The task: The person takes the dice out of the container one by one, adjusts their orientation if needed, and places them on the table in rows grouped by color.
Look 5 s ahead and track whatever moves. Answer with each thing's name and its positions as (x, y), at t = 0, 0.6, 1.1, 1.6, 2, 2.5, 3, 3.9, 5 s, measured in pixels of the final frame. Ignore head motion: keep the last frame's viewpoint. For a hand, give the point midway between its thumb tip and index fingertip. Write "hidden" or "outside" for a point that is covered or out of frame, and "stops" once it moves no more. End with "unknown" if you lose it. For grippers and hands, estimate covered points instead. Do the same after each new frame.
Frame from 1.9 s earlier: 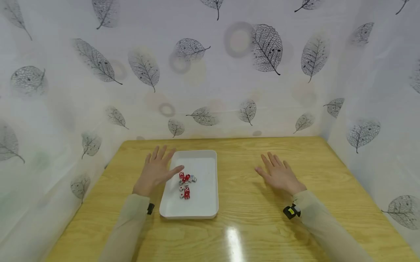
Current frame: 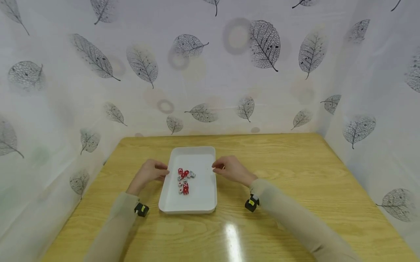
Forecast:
small white die: (194, 175) (194, 175) (194, 175) (194, 176) (194, 176) (193, 174) (207, 156) (233, 156) (231, 157)
right hand: (213, 169) (198, 170) (194, 175) (192, 177) (193, 177) (192, 174) (206, 157) (233, 158) (231, 159)

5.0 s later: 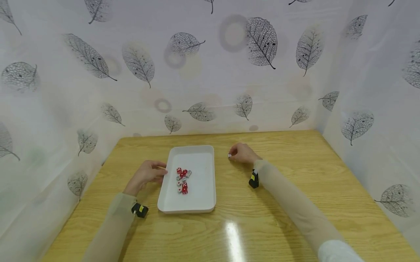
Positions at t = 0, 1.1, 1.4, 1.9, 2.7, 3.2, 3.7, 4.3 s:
small white die: (190, 172) (190, 172) (190, 172) (190, 172) (189, 172) (191, 166) (194, 158) (210, 150)
right hand: (229, 158) (202, 158) (194, 164) (189, 170) (187, 174) (190, 169) (194, 160) (209, 152)

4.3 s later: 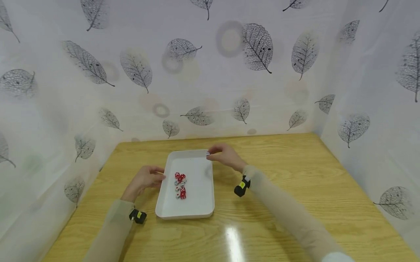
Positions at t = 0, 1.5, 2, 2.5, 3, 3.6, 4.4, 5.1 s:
small white die: (208, 154) (237, 159) stops
right hand: (207, 156) (237, 161) (237, 161) (236, 159) (217, 155) (196, 161) (188, 178) (187, 181)

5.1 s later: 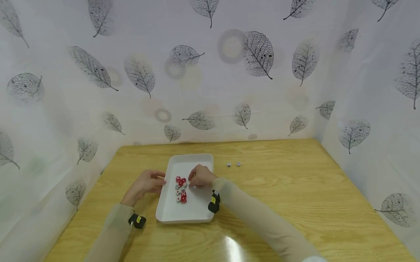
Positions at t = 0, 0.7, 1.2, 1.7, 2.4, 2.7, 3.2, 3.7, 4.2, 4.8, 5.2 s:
small white die: (186, 185) (185, 184) (185, 183) (187, 178) (193, 169) (197, 166) (212, 159) (224, 159) (240, 157) (250, 160) (251, 162)
right hand: (188, 185) (184, 186) (185, 184) (186, 178) (192, 171) (196, 167) (210, 161) (224, 161) (239, 157) (249, 162) (251, 164)

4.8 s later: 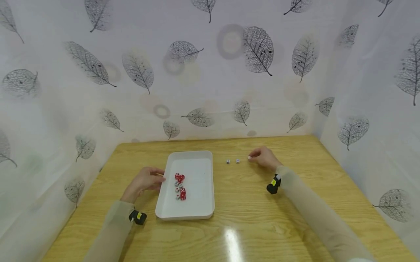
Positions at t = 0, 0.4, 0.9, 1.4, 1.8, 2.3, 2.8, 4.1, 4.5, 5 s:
right hand: (249, 159) (250, 161) (251, 161) (250, 161) (252, 158) (252, 160) (237, 164) (192, 160) (183, 172) (179, 186)

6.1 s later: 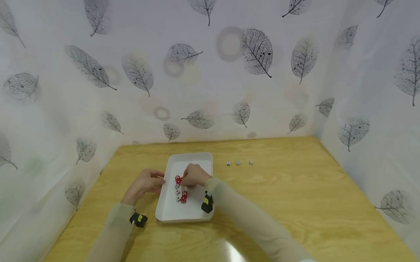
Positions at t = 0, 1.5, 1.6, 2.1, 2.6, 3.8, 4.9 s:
small white die: (182, 186) (210, 158) (214, 158) (233, 160) (245, 160) (262, 160) (265, 161)
right hand: (181, 185) (209, 159) (212, 158) (231, 161) (244, 160) (261, 161) (264, 162)

